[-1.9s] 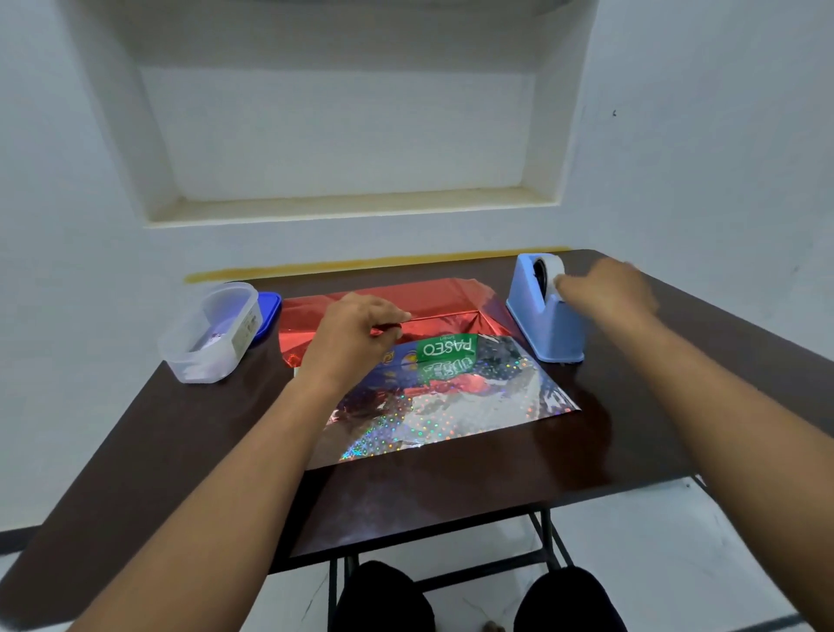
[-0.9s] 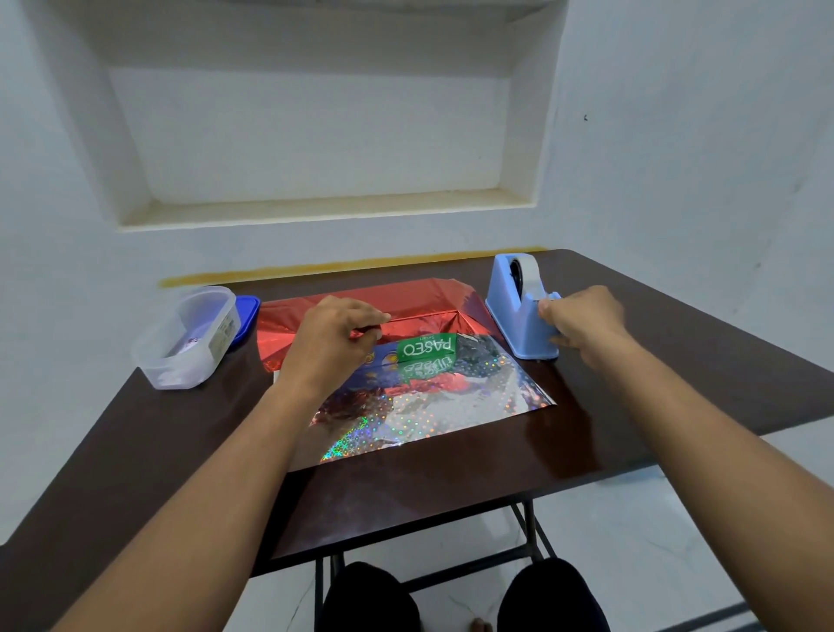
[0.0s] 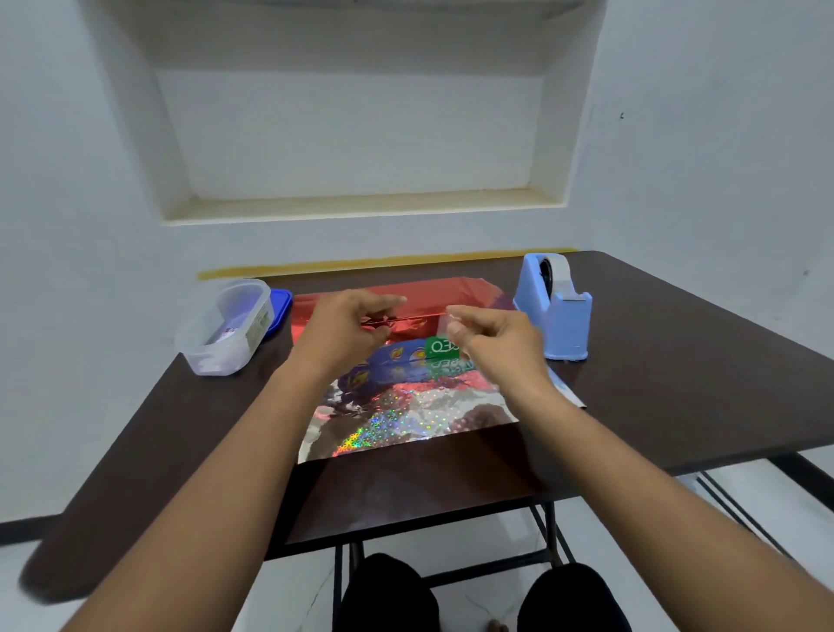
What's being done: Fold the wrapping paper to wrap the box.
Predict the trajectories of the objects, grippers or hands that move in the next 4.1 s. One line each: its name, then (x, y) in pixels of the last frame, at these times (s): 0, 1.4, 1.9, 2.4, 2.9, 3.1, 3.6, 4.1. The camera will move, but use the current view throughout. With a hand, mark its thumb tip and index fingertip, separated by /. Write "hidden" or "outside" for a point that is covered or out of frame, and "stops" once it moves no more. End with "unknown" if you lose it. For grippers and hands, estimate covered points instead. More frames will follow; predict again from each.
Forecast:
red foil wrapping paper: (414, 362) (398, 363) (397, 361) (399, 360) (412, 355) stops
piece of clear tape: (446, 326) (396, 333) hidden hidden hidden hidden hidden hidden
left hand: (383, 329)/(402, 296) (374, 335)/(391, 306) (373, 336)/(390, 306) (365, 329)/(372, 319) stops
right hand: (448, 325)/(451, 304) (397, 321)/(437, 314) (400, 336)/(429, 320) (410, 332)/(408, 306) (562, 288)/(574, 295) (564, 285)/(561, 287) (565, 311)/(582, 308) (579, 317)/(595, 320)

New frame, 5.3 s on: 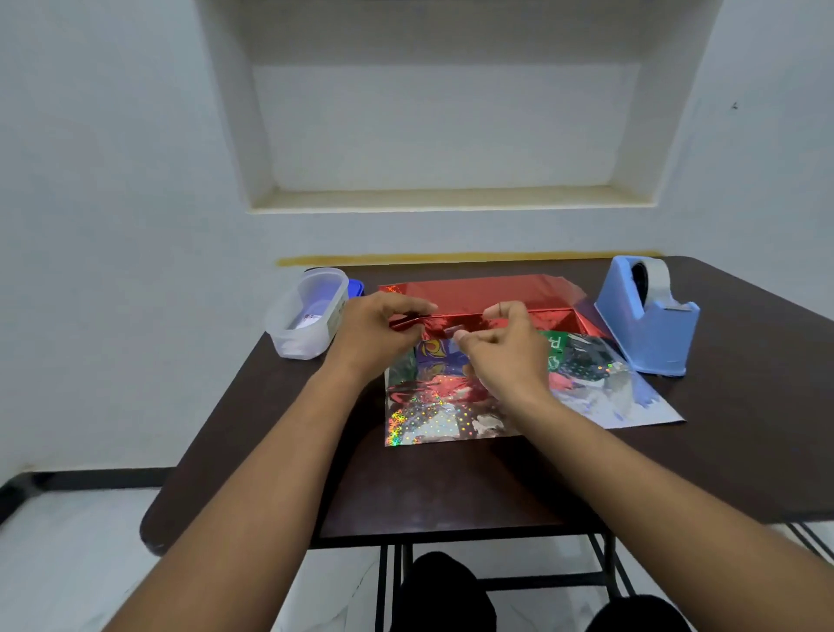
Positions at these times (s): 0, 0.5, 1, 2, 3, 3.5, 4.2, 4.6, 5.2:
red foil wrapping paper: (489, 352) (490, 351) (490, 349) (487, 349) (491, 348) (496, 319) (483, 313) (483, 321) (460, 336)
Paseo tissue box: (485, 349) (485, 349) (485, 349) (485, 349) (485, 349) (485, 349) (485, 349) (477, 321) (465, 334)
left hand: (416, 326)/(431, 304) (414, 330)/(432, 309) (412, 331)/(431, 311) (419, 334)/(436, 314) (479, 369)/(467, 319) (443, 286)/(433, 292) (441, 295)/(435, 291) (434, 297)/(435, 294) (482, 295)/(487, 286)
right hand: (456, 330)/(483, 320) (443, 330)/(470, 332) (438, 317)/(477, 324) (461, 342)/(491, 344) (539, 339)/(500, 314) (568, 287)/(551, 280) (550, 275)/(542, 273) (489, 297)/(473, 295) (506, 345)/(480, 322)

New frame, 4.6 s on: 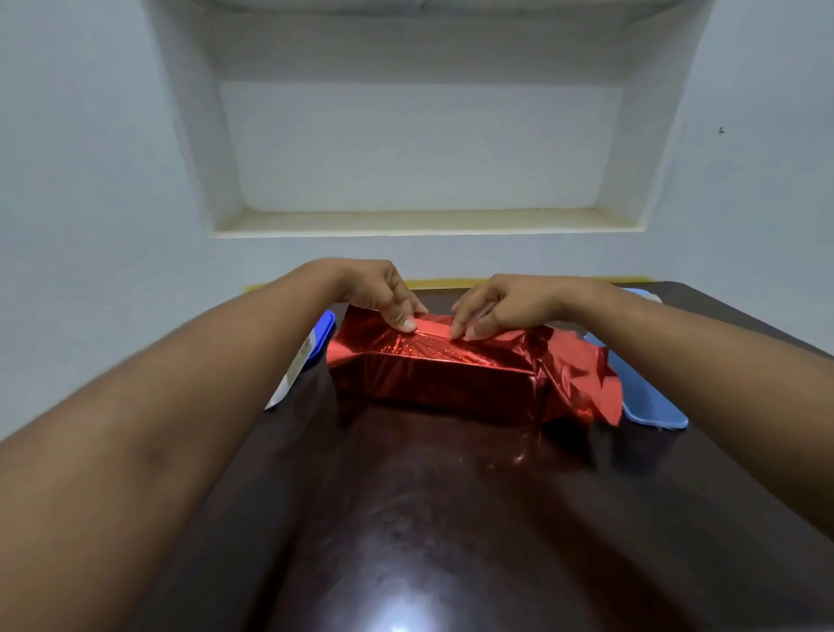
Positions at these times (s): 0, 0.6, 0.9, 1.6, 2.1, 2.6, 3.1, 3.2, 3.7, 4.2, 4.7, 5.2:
red foil wrapping paper: (463, 365) (436, 383) (454, 391) (462, 377) (467, 375) (472, 374) (473, 375) (473, 375) (478, 376) (477, 379) stops
Paseo tissue box: (453, 371) (440, 390) (458, 405) (469, 395) (473, 396) (479, 396) (477, 397) (478, 395) (486, 398) (487, 401) (478, 401) (480, 406)
left hand: (407, 337)/(409, 333) (461, 335)/(467, 323) (454, 341)/(486, 317) (370, 326)/(395, 329) (326, 336)/(356, 325) (380, 340)/(372, 367) (356, 322)/(322, 314) (344, 319)/(325, 300) (448, 331)/(469, 313) (441, 342)/(469, 344) (438, 346)/(456, 345) (475, 391)/(438, 373)
right hand: (469, 338)/(451, 337) (488, 399)/(458, 368) (475, 421)/(467, 362) (464, 400)/(460, 342) (470, 402)/(480, 334) (477, 398)/(489, 338) (499, 398)/(486, 334) (499, 398)/(487, 335) (495, 395)/(483, 332) (493, 402)/(484, 337) (489, 408)/(483, 343) (485, 404)/(484, 355)

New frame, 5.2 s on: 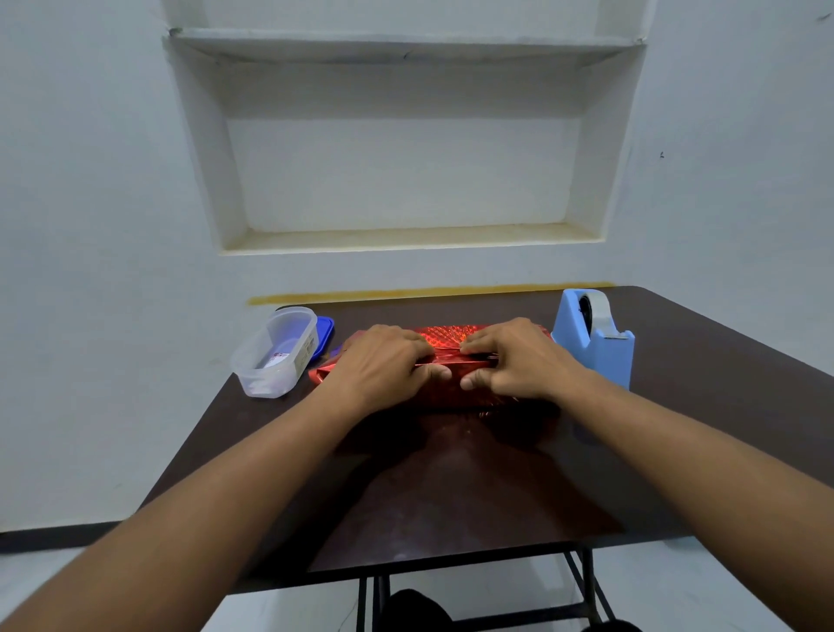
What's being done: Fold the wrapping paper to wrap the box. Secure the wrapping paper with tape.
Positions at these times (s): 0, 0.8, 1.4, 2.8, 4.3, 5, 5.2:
left hand: (451, 368)/(423, 360) (434, 369)/(432, 345) (422, 367)/(423, 342) (436, 360)/(422, 341) (436, 358)/(418, 343) stops
right hand: (461, 380)/(460, 342) (493, 378)/(500, 313) (464, 371)/(458, 333) (464, 325)/(467, 318) (602, 308)/(593, 314) (616, 343)/(615, 345) (611, 337)/(614, 351)

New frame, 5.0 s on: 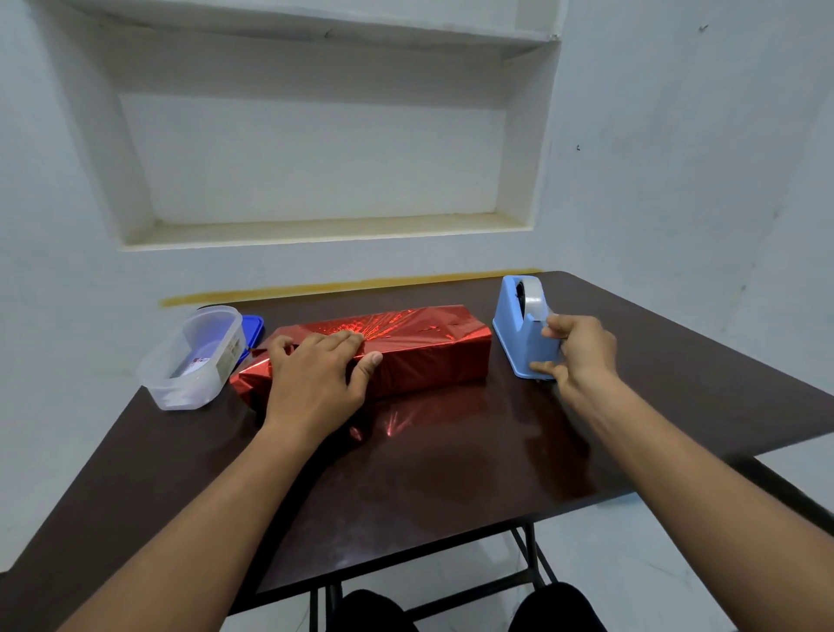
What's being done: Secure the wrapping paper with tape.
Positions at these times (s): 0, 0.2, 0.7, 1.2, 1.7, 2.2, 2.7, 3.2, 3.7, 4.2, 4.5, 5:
piece of clear tape: hidden hidden hidden hidden hidden (542, 325) (527, 331) (463, 309) (400, 315) (391, 327) (388, 331) (389, 334)
right hand: (546, 326)/(545, 328) (541, 320)/(544, 333) (538, 323)/(547, 333) (539, 325)/(552, 334) (540, 331)/(549, 336) (540, 331)/(552, 337) (519, 336)/(524, 341) (469, 316)/(472, 317) (406, 312)/(405, 318) (395, 324)/(399, 327) (391, 329)/(397, 331) (390, 337)/(400, 335)

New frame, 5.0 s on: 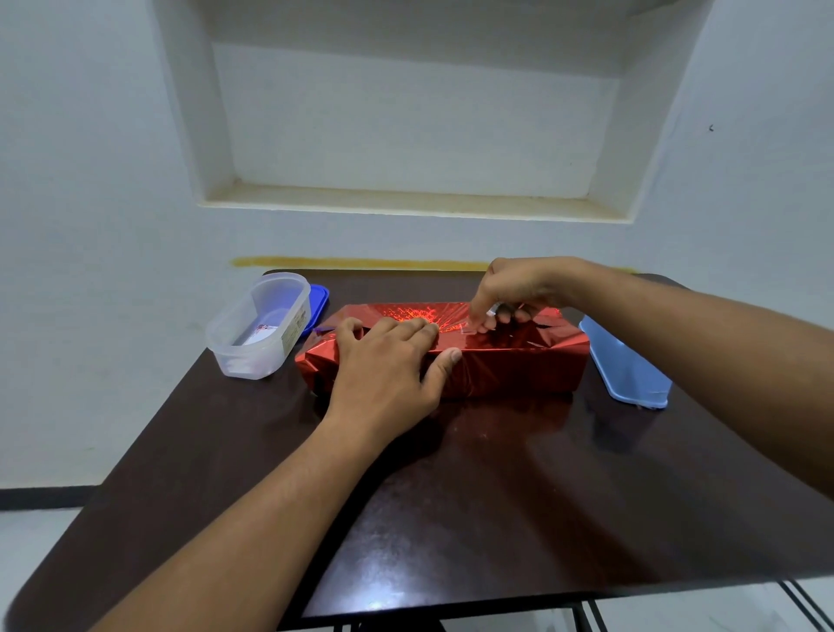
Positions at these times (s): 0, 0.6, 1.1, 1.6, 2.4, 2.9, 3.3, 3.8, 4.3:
left hand: (453, 348)/(432, 327) (453, 348)/(431, 329) (452, 350)/(431, 330) (454, 350)/(432, 328) (457, 351)/(434, 328) (455, 350)/(433, 331) (455, 350)/(433, 325) (484, 363)/(462, 306) (441, 359)/(416, 314)
right hand: (470, 331)/(481, 330) (471, 336)/(484, 331) (472, 331)/(502, 324) (498, 323)/(510, 327) (522, 330)/(529, 323) (507, 325)/(517, 323) (510, 327)/(483, 327) (478, 372)/(482, 318) (474, 369)/(476, 314)

